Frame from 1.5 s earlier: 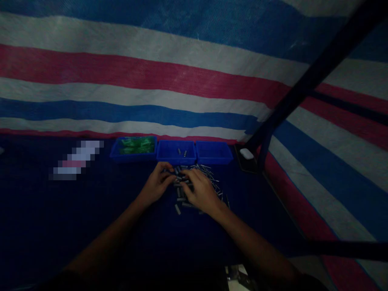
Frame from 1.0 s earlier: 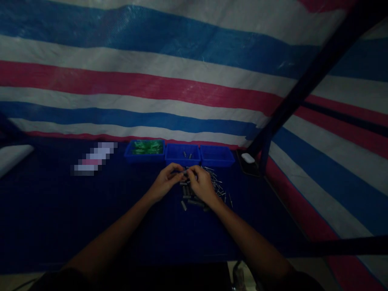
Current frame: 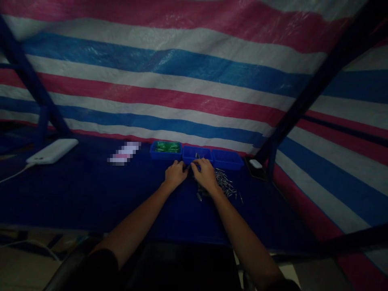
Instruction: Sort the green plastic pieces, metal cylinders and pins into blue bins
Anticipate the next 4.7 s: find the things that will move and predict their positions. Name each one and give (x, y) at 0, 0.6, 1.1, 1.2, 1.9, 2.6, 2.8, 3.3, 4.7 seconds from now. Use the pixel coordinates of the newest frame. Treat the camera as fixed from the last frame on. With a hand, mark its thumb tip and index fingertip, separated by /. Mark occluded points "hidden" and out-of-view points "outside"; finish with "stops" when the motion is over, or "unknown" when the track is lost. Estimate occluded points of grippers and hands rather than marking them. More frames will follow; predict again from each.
small metal cylinder: hidden hidden hidden hidden (194, 175) (195, 166) (197, 153) hidden hidden
left hand: (188, 168)/(185, 166) (189, 166)/(188, 169) (193, 162)/(193, 171) (194, 165)/(193, 172) (193, 175)/(193, 175) (192, 167)/(193, 172) (191, 171)/(196, 165) (192, 170)/(191, 168) (197, 179)/(198, 177)
right hand: (193, 162)/(192, 161) (196, 165)/(195, 162) (196, 167)/(195, 166) (200, 163)/(199, 163) (201, 150)/(202, 151) (198, 168)/(199, 168) (198, 152)/(199, 152) (194, 159)/(194, 156) (203, 156)/(202, 159)

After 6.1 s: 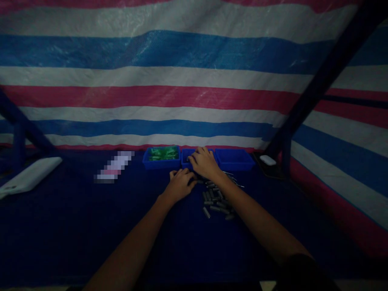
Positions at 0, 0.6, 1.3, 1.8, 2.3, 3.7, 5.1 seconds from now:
small metal cylinder: (199, 182) (198, 180) (186, 157) hidden hidden hidden hidden
small metal cylinder: hidden hidden hidden (192, 181) (204, 182) hidden hidden
small metal cylinder: hidden hidden hidden hidden hidden (203, 178) (207, 160)
left hand: (195, 182)/(195, 180) (193, 178)/(194, 181) (196, 189)/(207, 181) (196, 183)/(192, 179) (199, 181)/(201, 176) (197, 175)/(198, 169) (200, 179)/(199, 182)
right hand: (190, 158)/(192, 159) (200, 183)/(198, 182) (186, 152)/(190, 159) (219, 173)/(218, 177) (204, 185)/(198, 183) (203, 179)/(202, 179) (208, 159)/(206, 160)

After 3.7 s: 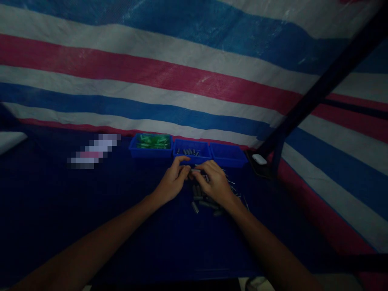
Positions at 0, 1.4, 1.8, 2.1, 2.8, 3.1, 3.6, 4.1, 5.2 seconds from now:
small metal cylinder: (195, 171) (200, 153) hidden hidden hidden hidden hidden hidden hidden
small metal cylinder: hidden (194, 172) (193, 177) (193, 172) (193, 161) (196, 147) hidden hidden hidden
left hand: (189, 167)/(190, 161) (192, 172)/(189, 175) (193, 178)/(191, 181) (191, 173)/(188, 175) (189, 170)/(190, 168) (200, 193)/(200, 188) (194, 197)/(196, 187) (187, 174)/(186, 176) (186, 188)/(198, 185)
right hand: (195, 172)/(193, 172) (202, 152)/(200, 152) (202, 149)/(201, 148) (200, 143)/(201, 145) (196, 164)/(191, 159) (200, 147)/(198, 147) (206, 147)/(206, 149) (194, 178)/(193, 172) (195, 150)/(195, 149)

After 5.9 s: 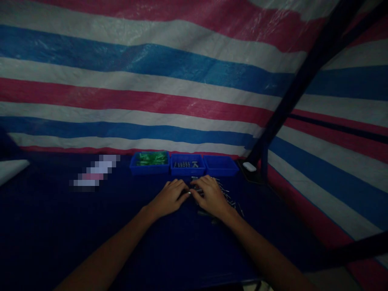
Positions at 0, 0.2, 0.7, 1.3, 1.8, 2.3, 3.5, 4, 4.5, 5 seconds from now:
small metal cylinder: hidden hidden hidden hidden hidden (188, 187) (191, 176) (180, 165) hidden hidden
small metal cylinder: hidden hidden hidden hidden hidden hidden hidden hidden (195, 211) (184, 184)
left hand: (189, 195)/(188, 195) (188, 190)/(188, 190) (187, 194)/(192, 194) (189, 191)/(191, 188) (192, 198)/(194, 195) (186, 189)/(187, 189) (185, 185)/(187, 182) (194, 214)/(200, 205) (195, 215)/(194, 211) (183, 182)/(182, 187)
right hand: (191, 191)/(190, 187) (191, 194)/(187, 191) (195, 199)/(194, 196) (196, 187)/(197, 188) (191, 161)/(191, 159) (192, 162)/(189, 162) (195, 177)/(190, 175) (184, 167)/(181, 168) (179, 165)/(180, 161) (187, 181)/(186, 182)

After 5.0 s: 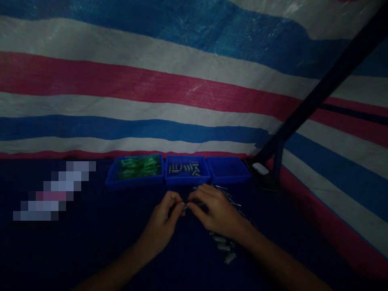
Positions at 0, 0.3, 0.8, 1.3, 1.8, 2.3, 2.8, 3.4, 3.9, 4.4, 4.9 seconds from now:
small metal cylinder: (186, 206) (189, 213) (174, 169) hidden hidden hidden hidden hidden hidden hidden hidden
small metal cylinder: hidden hidden hidden hidden hidden (199, 221) (199, 221) (190, 226) (190, 214) hidden hidden
small metal cylinder: hidden hidden hidden hidden hidden hidden hidden hidden hidden (224, 234) (193, 227)
left hand: (184, 203)/(182, 209) (184, 204)/(183, 210) (191, 215)/(192, 214) (193, 223)/(195, 229) (203, 248)/(214, 234) (184, 177)/(178, 172) (183, 171)/(173, 170) (186, 227)/(196, 215) (184, 211)/(186, 217) (217, 265)/(228, 256) (192, 227)/(194, 224)
right hand: (189, 204)/(188, 203) (191, 214)/(190, 214) (176, 169)/(174, 169) (171, 175)/(169, 175) (211, 215)/(202, 216) (207, 212)/(200, 212) (205, 218)/(200, 216) (199, 228)/(193, 232) (196, 216)/(190, 214) (208, 175)/(208, 164) (200, 216)/(196, 214)

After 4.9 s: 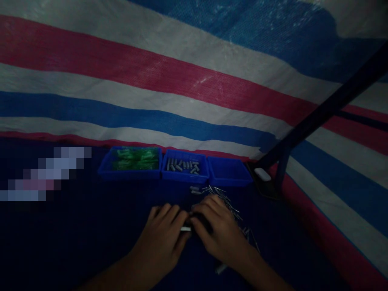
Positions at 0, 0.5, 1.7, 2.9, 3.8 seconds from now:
small metal cylinder: (186, 229) (192, 211) (189, 214) (182, 166) hidden
left hand: (184, 229)/(187, 226) (183, 218)/(185, 217) (183, 207)/(183, 216) (186, 229)/(195, 219) (189, 232)/(201, 208)
right hand: (195, 219)/(190, 216) (198, 211)/(193, 209) (194, 218)/(191, 215) (183, 167)/(182, 166) (183, 164)/(175, 164)

